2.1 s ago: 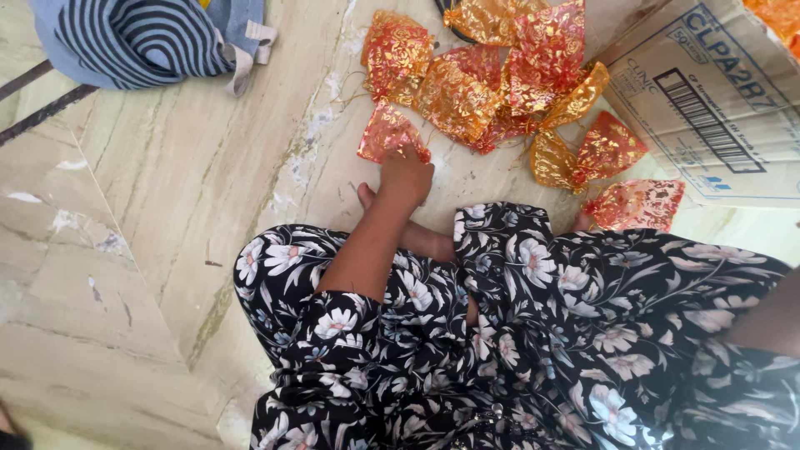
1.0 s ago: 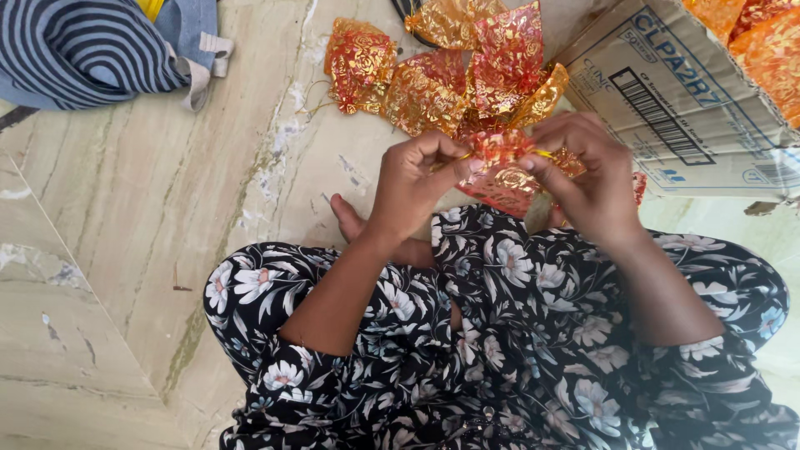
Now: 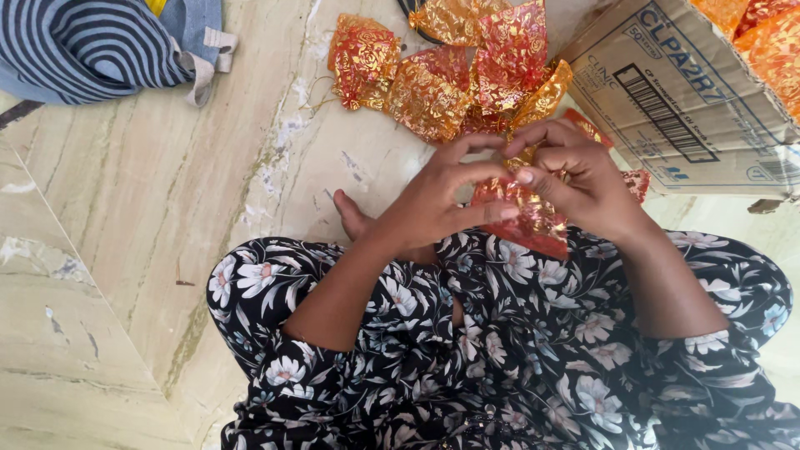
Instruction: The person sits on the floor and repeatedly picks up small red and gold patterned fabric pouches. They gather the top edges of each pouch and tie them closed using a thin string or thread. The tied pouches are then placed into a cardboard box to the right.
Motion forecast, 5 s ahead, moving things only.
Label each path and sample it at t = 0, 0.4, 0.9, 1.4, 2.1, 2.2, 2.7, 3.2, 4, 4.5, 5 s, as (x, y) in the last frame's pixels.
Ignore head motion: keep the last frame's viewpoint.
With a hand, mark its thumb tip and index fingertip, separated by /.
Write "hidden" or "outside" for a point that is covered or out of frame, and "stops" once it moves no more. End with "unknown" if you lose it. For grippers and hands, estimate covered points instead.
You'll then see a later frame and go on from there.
red and gold pouch: (522, 215) (513, 219) outside (780, 30) (775, 20) stops
orange and gold pouch: (428, 100) (428, 100) (428, 100) (452, 86) (609, 171) (595, 173) (578, 142) outside outside stops
golden orange pouch: (533, 155) (533, 155) (533, 155) (533, 155) (533, 155) (533, 155) (533, 155) (533, 155) (525, 178) (522, 115) (522, 168)
left hand: (507, 206)/(509, 176) (479, 156)/(487, 151) (454, 168)/(473, 129) (459, 144)/(452, 107) (541, 149)/(538, 102) (544, 153)/(542, 104) (536, 169)/(522, 148) (507, 173)/(512, 118) (480, 190)/(477, 152) (500, 133)/(499, 101) (514, 153)/(509, 123)
right hand: (527, 171)/(531, 182) (553, 161)/(555, 165) outside outside (555, 150)/(581, 96) (571, 143)/(581, 118) (594, 125)/(589, 126) outside (517, 155)/(517, 149) (569, 105)/(565, 106) (547, 132)/(557, 126)

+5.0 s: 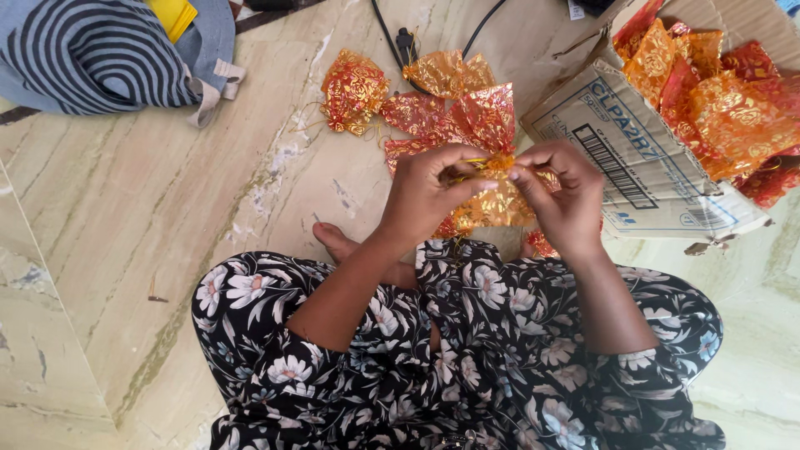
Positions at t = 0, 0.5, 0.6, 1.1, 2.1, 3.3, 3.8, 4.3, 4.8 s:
golden orange pouch: (495, 196) (504, 192) (499, 211) (508, 192) (498, 238) (763, 80) (731, 98) stops
red and gold drawstring pouch: hidden hidden hidden hidden hidden (411, 184) (401, 178) (480, 188) (454, 186)
left hand: (489, 182)/(485, 156) (493, 195)/(503, 139) (495, 198)/(506, 138) (498, 202)/(511, 143) (497, 215)/(510, 185) (432, 211)/(438, 206) (434, 196)/(434, 194) (479, 169)/(481, 170) (463, 171)/(453, 167)
right hand: (516, 167)/(525, 162) (537, 179)/(529, 160) (528, 182)/(520, 178) (599, 128)/(600, 128) (527, 181)/(526, 186) (728, 152)/(734, 153) (703, 121)/(701, 119) (510, 189)/(525, 152) (603, 125)/(606, 125)

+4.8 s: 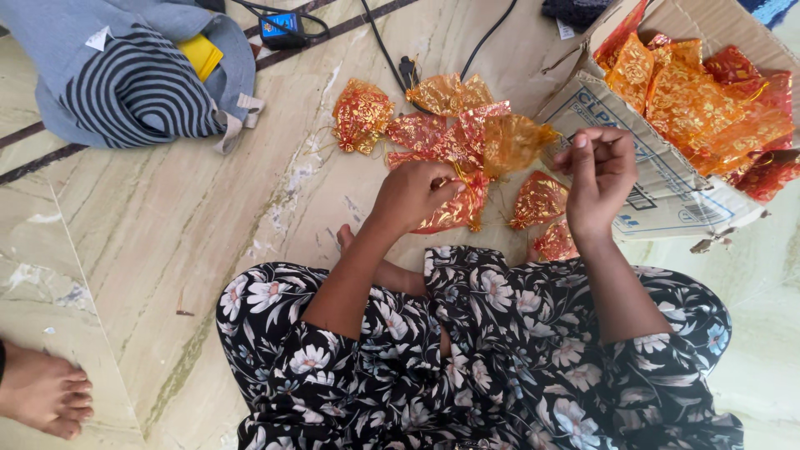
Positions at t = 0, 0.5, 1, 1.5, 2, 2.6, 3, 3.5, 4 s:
red and gold drawstring pouch: (452, 200) (462, 191) (452, 203) (437, 202) (442, 204) (456, 198) (478, 188) (467, 196) (459, 195)
left hand: (459, 186)/(451, 183) (455, 173)/(448, 180) (445, 185)/(441, 187) (429, 187)/(433, 191) (414, 193)/(430, 198) (386, 188)/(404, 182) (353, 198)/(342, 186) (384, 191)/(332, 196) (401, 192)/(338, 198)
right hand: (581, 138)/(585, 138) (488, 180)/(492, 159) (456, 178)/(461, 193) (439, 190)/(433, 195) (470, 189)/(454, 196) (483, 188)/(468, 179) (508, 190)/(493, 174) (494, 187)/(480, 174) (484, 187)/(468, 176)

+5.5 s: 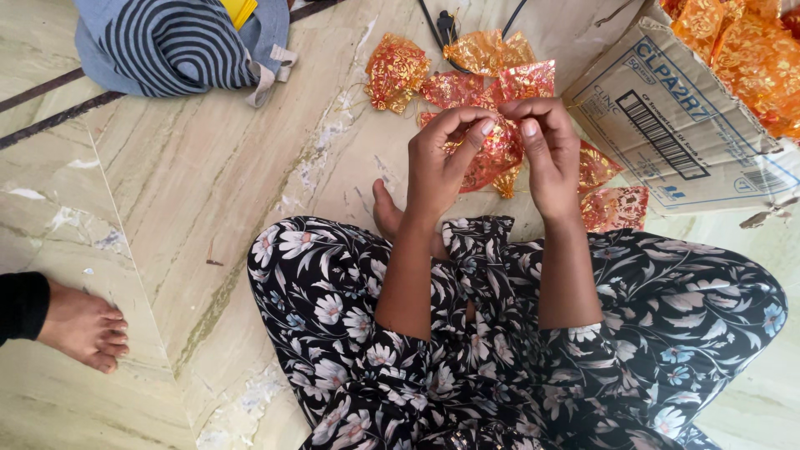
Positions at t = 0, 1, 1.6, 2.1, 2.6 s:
red and gold drawstring pouch: (490, 150) outside outside stops
orange-red and gold pouch: (396, 72) (396, 72) (410, 49) (429, 79) (428, 91)
wide red and gold pouch: (526, 85) (526, 85) (526, 85) (526, 85) (493, 70)
small red and gold pouch: (454, 90) (454, 90) (454, 90) (466, 113) hidden
red and gold pouch: (429, 121) (429, 121) (429, 121) (451, 170) (430, 174)
narrow gold pouch: (556, 130) (556, 130) (556, 130) (524, 145) (531, 109)
dark red and gold pouch: (596, 166) (596, 166) (580, 167) (529, 171) (510, 157)
pale red and gold pouch: (614, 209) (614, 209) (614, 209) (576, 147) (542, 175)
left hand: (487, 124)/(489, 115) (465, 99)/(433, 57) (465, 82)/(433, 37) (468, 158)/(460, 115) (451, 141)/(451, 115)
right hand: (525, 123)/(511, 131) (790, 46)/(776, 26) (585, 191)/(587, 149) (531, 153)/(538, 132) (524, 153)/(520, 143)

